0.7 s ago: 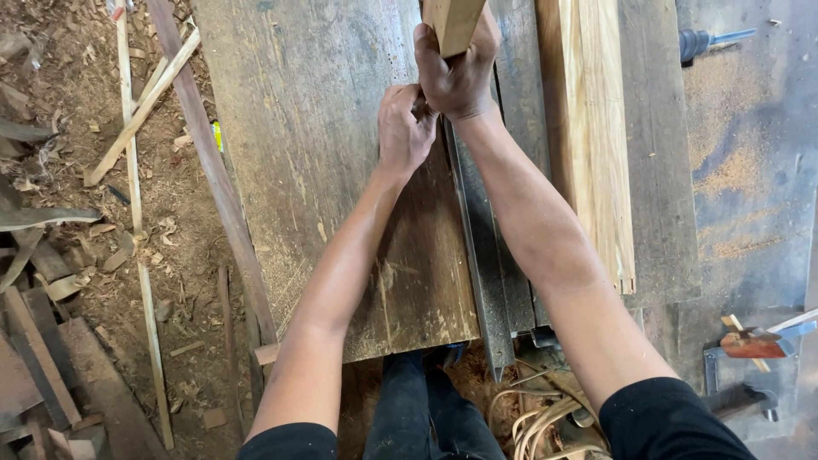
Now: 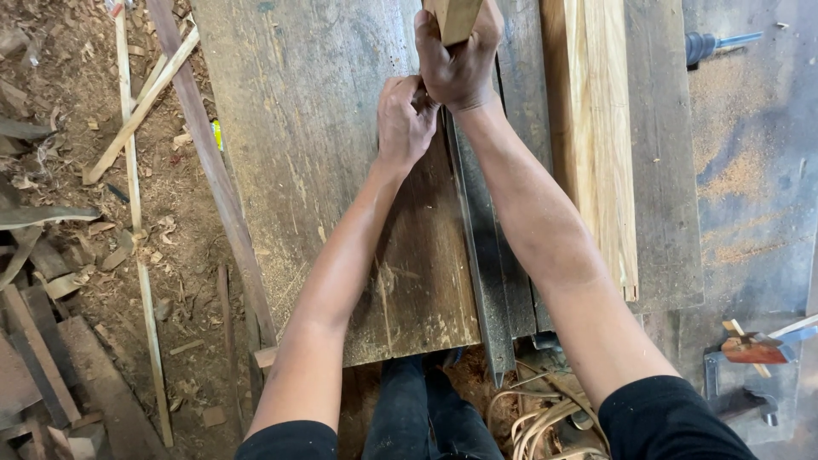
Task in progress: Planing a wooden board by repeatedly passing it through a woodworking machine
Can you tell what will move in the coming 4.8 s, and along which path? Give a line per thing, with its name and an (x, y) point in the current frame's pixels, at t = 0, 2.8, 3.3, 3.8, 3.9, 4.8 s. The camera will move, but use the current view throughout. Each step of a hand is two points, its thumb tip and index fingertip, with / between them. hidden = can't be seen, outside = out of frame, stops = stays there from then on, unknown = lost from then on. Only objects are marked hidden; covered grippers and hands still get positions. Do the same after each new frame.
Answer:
long wooden board: (455, 18) outside (474, 193) (579, 380) (628, 417) (654, 422)
left hand: (439, 94)/(430, 94) (451, 40)/outside (409, 217)/(423, 165) (459, 300)/(485, 281) (467, 319)/(498, 294) (445, 324)/(438, 305)

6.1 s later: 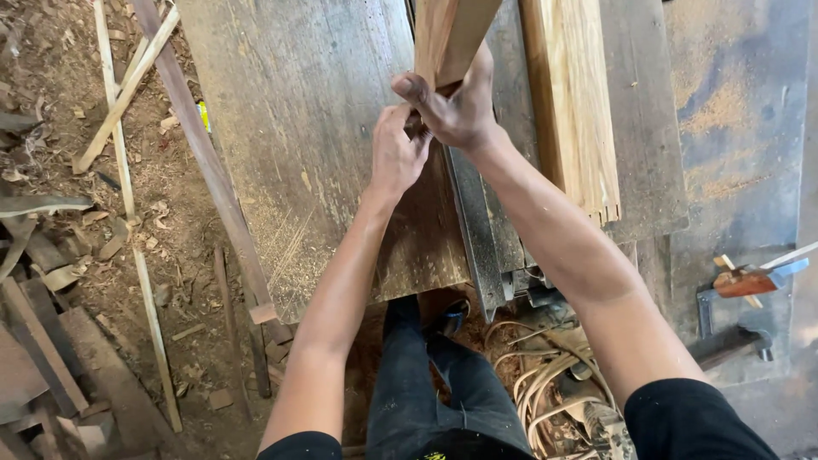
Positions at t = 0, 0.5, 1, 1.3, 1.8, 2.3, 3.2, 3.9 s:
long wooden board: (447, 38) (450, 44) (445, 38) (443, 29) (439, 22) (435, 10) outside outside
left hand: (428, 129)/(421, 110) (426, 127)/(423, 111) (421, 116)/(420, 99) (417, 109)/(420, 92) (415, 99)/(416, 83) (413, 85)/(414, 81) (398, 62)/(414, 69) (408, 51)/(409, 61)
right hand: (402, 84)/(421, 57) (419, 62)/(414, 30) (414, 42)/(410, 12) (415, 26)/(429, 42) (411, 12)/(418, 11) outside/(417, 14) outside outside

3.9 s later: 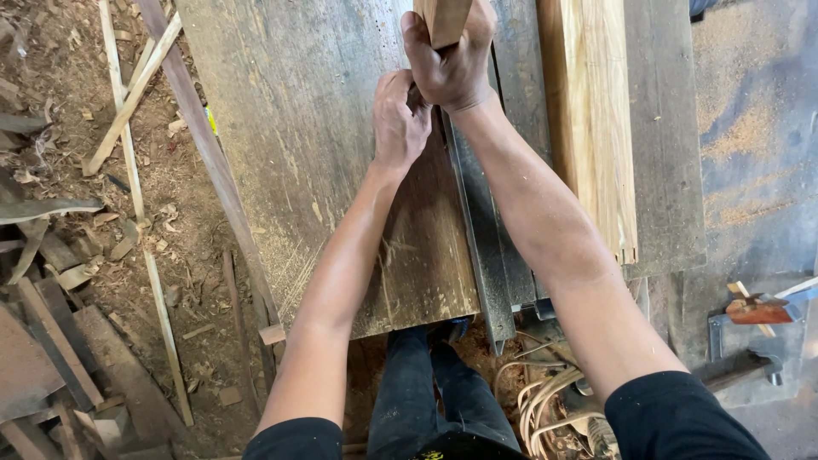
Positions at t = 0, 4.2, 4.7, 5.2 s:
long wooden board: (445, 19) hidden hidden (404, 85)
left hand: (422, 86)/(423, 93) outside unknown

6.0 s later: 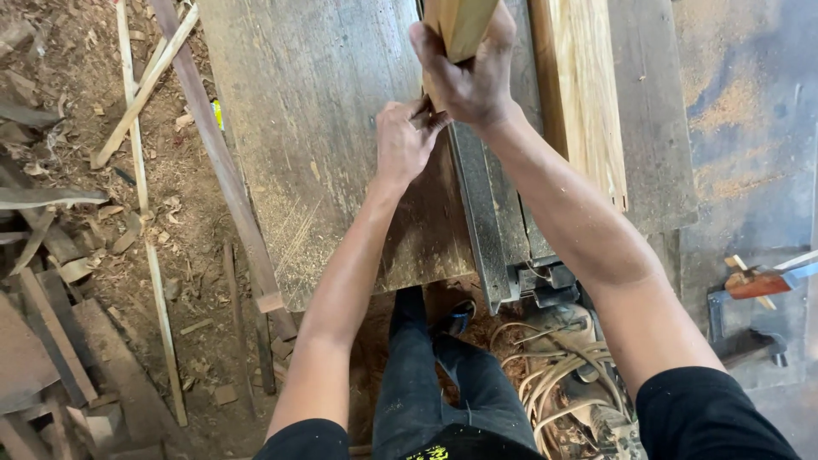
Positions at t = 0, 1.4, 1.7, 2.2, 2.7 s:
long wooden board: (460, 26) (442, 23) (440, 19) (439, 13) (437, 4)
left hand: (449, 122)/(437, 114) (425, 90)/(423, 94) (422, 86)/(421, 90) (422, 80)/(420, 83) (422, 72)/(419, 76)
right hand: (421, 29)/(438, 25) (418, 10)/(427, 23) (417, 4)/(425, 9) outside/(427, 10) outside/(424, 9)

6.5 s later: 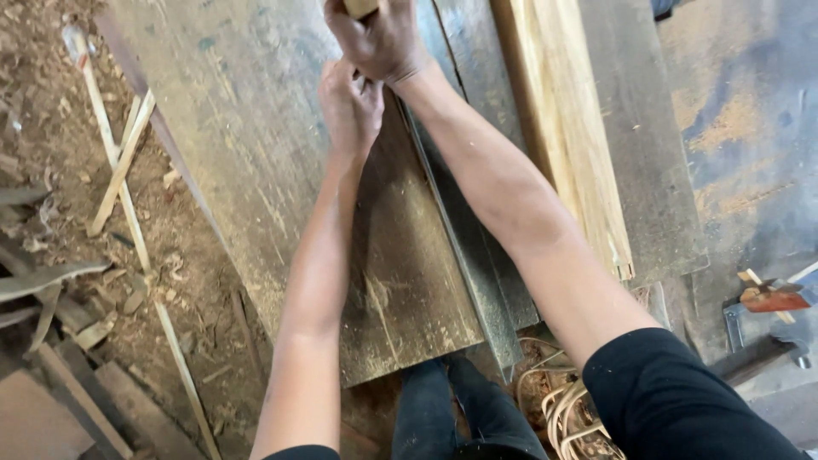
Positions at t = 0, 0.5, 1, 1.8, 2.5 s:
long wooden board: (360, 6) outside outside (306, 254) (423, 294)
left hand: (370, 72)/(371, 65) (358, 33)/(356, 18) (362, 12)/outside (442, 421)/(445, 434) outside

